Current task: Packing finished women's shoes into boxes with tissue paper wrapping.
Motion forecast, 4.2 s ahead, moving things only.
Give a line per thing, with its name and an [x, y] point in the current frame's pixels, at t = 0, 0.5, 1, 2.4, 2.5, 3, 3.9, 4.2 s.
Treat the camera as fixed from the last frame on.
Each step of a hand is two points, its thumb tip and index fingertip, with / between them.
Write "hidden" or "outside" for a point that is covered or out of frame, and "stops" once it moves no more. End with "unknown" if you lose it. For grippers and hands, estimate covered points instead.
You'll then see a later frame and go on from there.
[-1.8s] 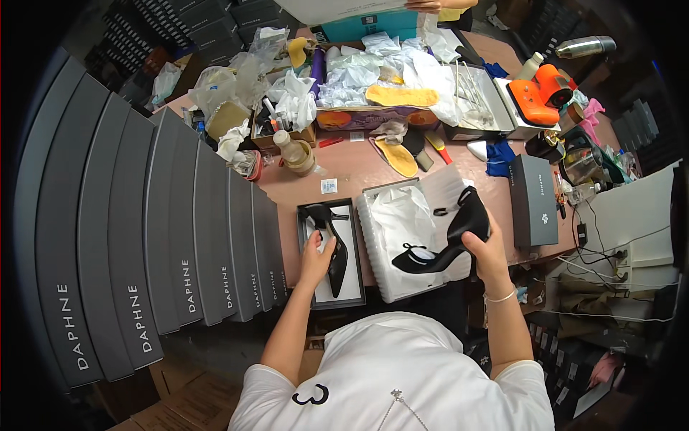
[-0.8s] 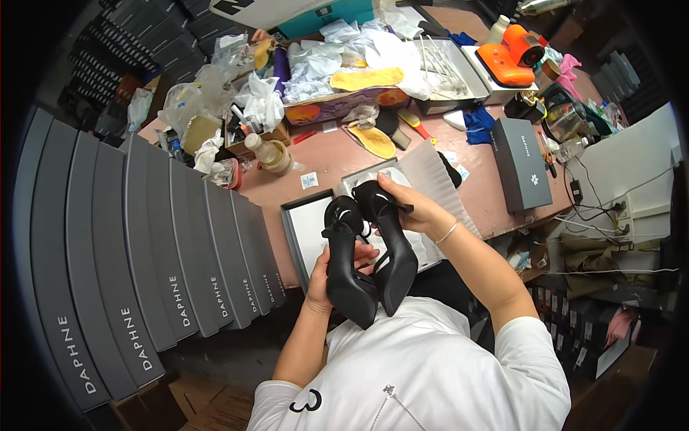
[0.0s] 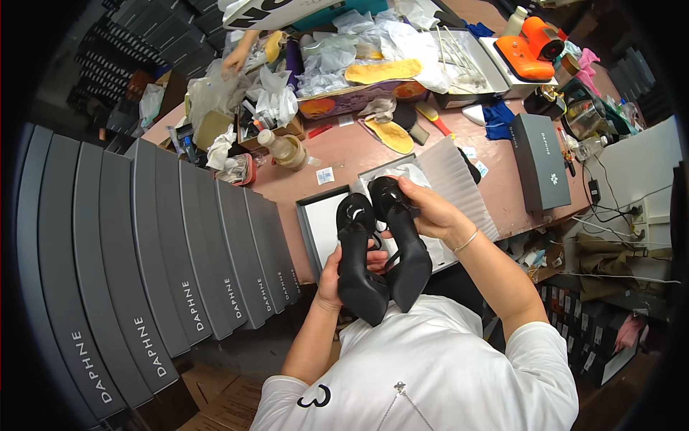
black high-heeled shoe: [403, 237] [474, 188] [482, 175] stops
black high-heeled shoe: [357, 256] [361, 252] [376, 268] [382, 197] stops
clear plastic bag: [215, 95] [215, 95] [215, 95] [215, 95] [215, 95] [215, 111] [207, 73] [215, 75]
left hand: [335, 245]/[372, 241] [351, 251]/[374, 239] [378, 290]/[388, 271] [293, 183]/[278, 177] [293, 182]/[278, 176] [296, 188]/[276, 178] [293, 183]/[278, 178] [293, 183]/[277, 177]
right hand: [401, 179]/[382, 181] [484, 224]/[482, 173] [449, 239]/[445, 207] [222, 90]/[218, 80] [219, 93]/[219, 83] [209, 141]/[192, 134] [230, 30]/[223, 25] [228, 28]/[225, 21]

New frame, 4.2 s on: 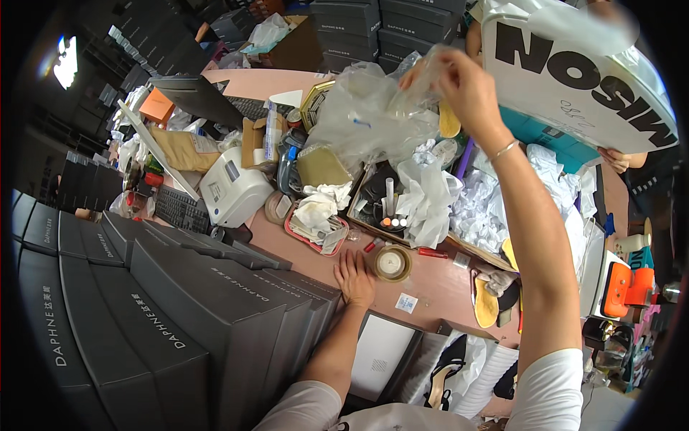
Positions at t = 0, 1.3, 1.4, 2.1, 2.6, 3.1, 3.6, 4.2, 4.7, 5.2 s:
black high-heeled shoe: [445, 376] outside outside [509, 417] outside outside outside outside [454, 397] hidden
white translucent shoe bag: [467, 366] [467, 366] [467, 366] [506, 389] [475, 382] [478, 413] [493, 404] outside [452, 417] outside
clear plastic bag: [377, 113] [357, 104] stops
left hand: [369, 269]/[357, 252] [426, 370]/[439, 357] [440, 371]/[459, 357] [473, 394]/[468, 386] [475, 375]/[472, 376] [474, 401]/[471, 394] [478, 415]/[481, 407] outside [414, 427]/[426, 396] outside/[450, 401]
right hand: [443, 73]/[443, 57] outside outside outside/[503, 427] outside outside outside outside outside/[456, 421] outside

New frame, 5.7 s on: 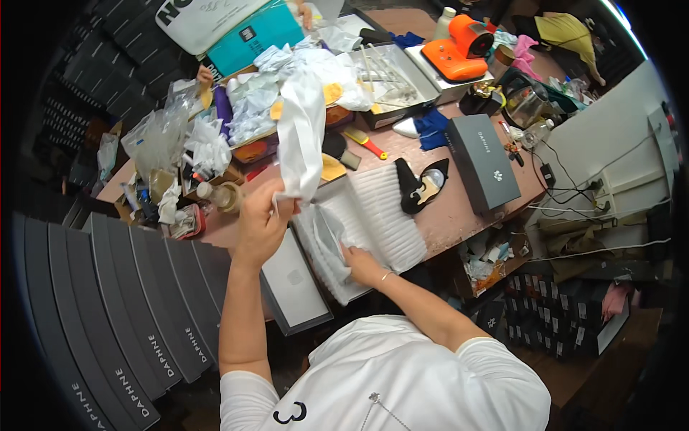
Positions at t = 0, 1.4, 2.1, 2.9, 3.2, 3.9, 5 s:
black high-heeled shoe: [421, 186] [343, 255] [349, 248] hidden hidden hidden hidden
white ribbed foam sheet: [388, 219] [388, 219] [388, 219] [388, 219] [332, 231] [300, 251] [360, 243]
white translucent shoe bag: [328, 239] [347, 263] [347, 263] [347, 263] [347, 263] [347, 263] hidden
white translucent shoe bag: [300, 138] [259, 220] [309, 228] [451, 197] [435, 209] stops
left hand: [295, 193]/[295, 194] [271, 254]/[268, 244] [353, 281]/[360, 263] [341, 306]/[346, 312] [337, 292]/[340, 293] [320, 298]/[298, 284] [353, 252]/[343, 235]
right hand: [339, 266]/[339, 244] [368, 247]/[351, 242] [383, 262]/[364, 253] [445, 224]/[444, 222] [348, 269]/[342, 243] [456, 206]/[455, 191] [446, 239]/[447, 204]

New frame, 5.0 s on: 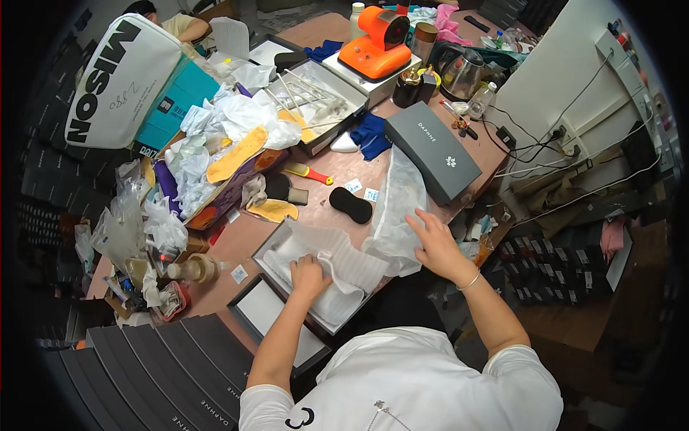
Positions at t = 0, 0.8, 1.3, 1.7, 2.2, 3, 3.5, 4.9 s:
gray shoebox base: [311, 276] [311, 276] [311, 276] [311, 276] [311, 276] [316, 280] [376, 224] [436, 176]
gray DAPHNE shoebox lid: [274, 325] [274, 325] [274, 325] [274, 325] [265, 318] [311, 276] [376, 219] [460, 157]
white ribbed foam sheet: [336, 269] [326, 243] [344, 240] [344, 240] [341, 239] hidden hidden hidden
white translucent shoe bag: [398, 215] [364, 250] [298, 316] [303, 256] [309, 270] hidden hidden hidden
left hand: [332, 281]/[317, 267] [296, 250]/[308, 235] [271, 341]/[246, 319] [331, 277]/[311, 267] [303, 325]/[297, 329] [307, 300]/[293, 290] [360, 271]/[350, 257] [430, 222]/[417, 213]
right hand: [416, 249]/[406, 216] [367, 275]/[341, 268] [347, 334]/[323, 303] [331, 288]/[332, 258] [368, 299]/[369, 300] [326, 254]/[331, 249] [407, 209]/[397, 190] [480, 87]/[473, 80]

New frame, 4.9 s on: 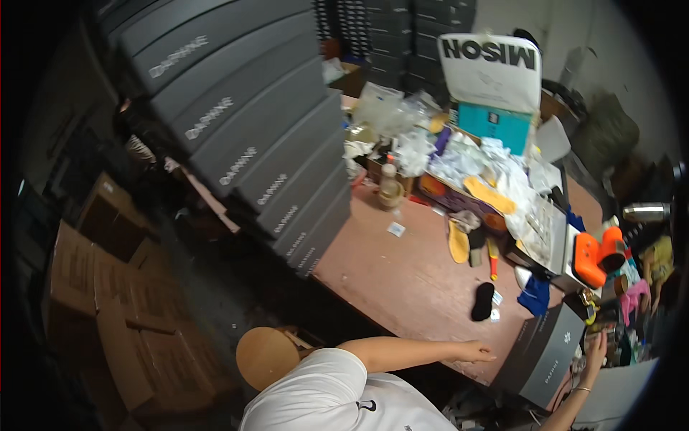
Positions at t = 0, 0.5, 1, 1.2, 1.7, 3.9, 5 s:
gray shoebox base: hidden [105, 101] [318, 306] [359, 329] [409, 302] stops
gray DAPHNE shoebox lid: hidden [132, 50] [377, 264] [383, 289] [415, 289] hidden [352, 261]
small white and blue packets: hidden hidden hidden hidden hidden [391, 283] [365, 282]
left hand: [494, 358]/[492, 349] [394, 329]/[400, 317] [286, 237]/[339, 250] [350, 275]/[358, 275] [366, 287]/[370, 284] [394, 269]/[404, 274] [372, 277]/[370, 267]
right hand: [599, 334]/[601, 327] [142, 90]/[124, 75] [394, 377]/[384, 382] [375, 355]/[383, 338] [441, 306]/[426, 308] [395, 290]/[403, 284] [388, 320]/[388, 318]

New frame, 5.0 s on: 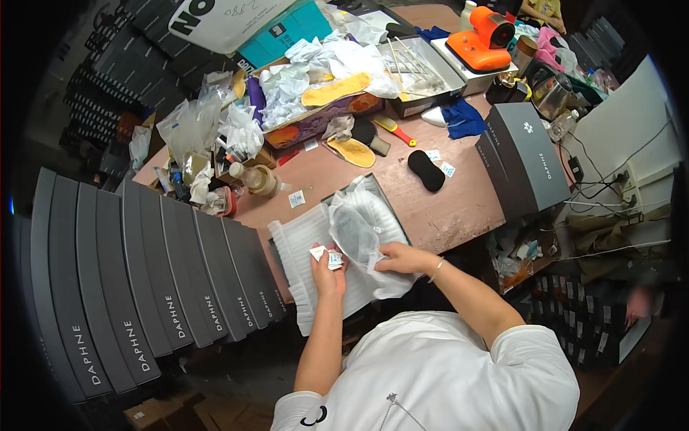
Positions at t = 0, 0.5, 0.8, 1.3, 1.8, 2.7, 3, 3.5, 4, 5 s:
white ribbed foam sheet: [304, 264] [304, 264] [351, 245] [368, 242] [361, 246] [337, 213] stops
small white and blue packets: [327, 256] [359, 240] hidden hidden hidden hidden hidden hidden hidden hidden
black shoe in a white bag: [364, 237] [375, 225] stops
white translucent shoe bag: hidden [360, 203] [360, 203] [360, 203] [395, 224] [374, 232] [354, 227] [377, 237] [358, 216] [358, 216]
black high-heeled shoe with beige insole: hidden hidden hidden hidden hidden hidden [341, 229] [358, 240] [421, 187] [358, 290]
left hand: [328, 249]/[318, 241] [367, 235]/[345, 232] [362, 234]/[350, 234] [359, 271]/[345, 257] [348, 253]/[349, 245] [345, 230]/[363, 224] [339, 235]/[347, 224] [300, 219]/[306, 209] [351, 212]/[367, 212] [328, 283]/[355, 273]
right hand: [376, 268]/[375, 265] [393, 233]/[390, 208] [404, 226]/[400, 222] [429, 301]/[422, 300] [414, 208]/[407, 197] [369, 207]/[362, 186] [399, 255]/[391, 241] [412, 268]/[401, 226] [454, 219]/[449, 177] [346, 289]/[330, 247]

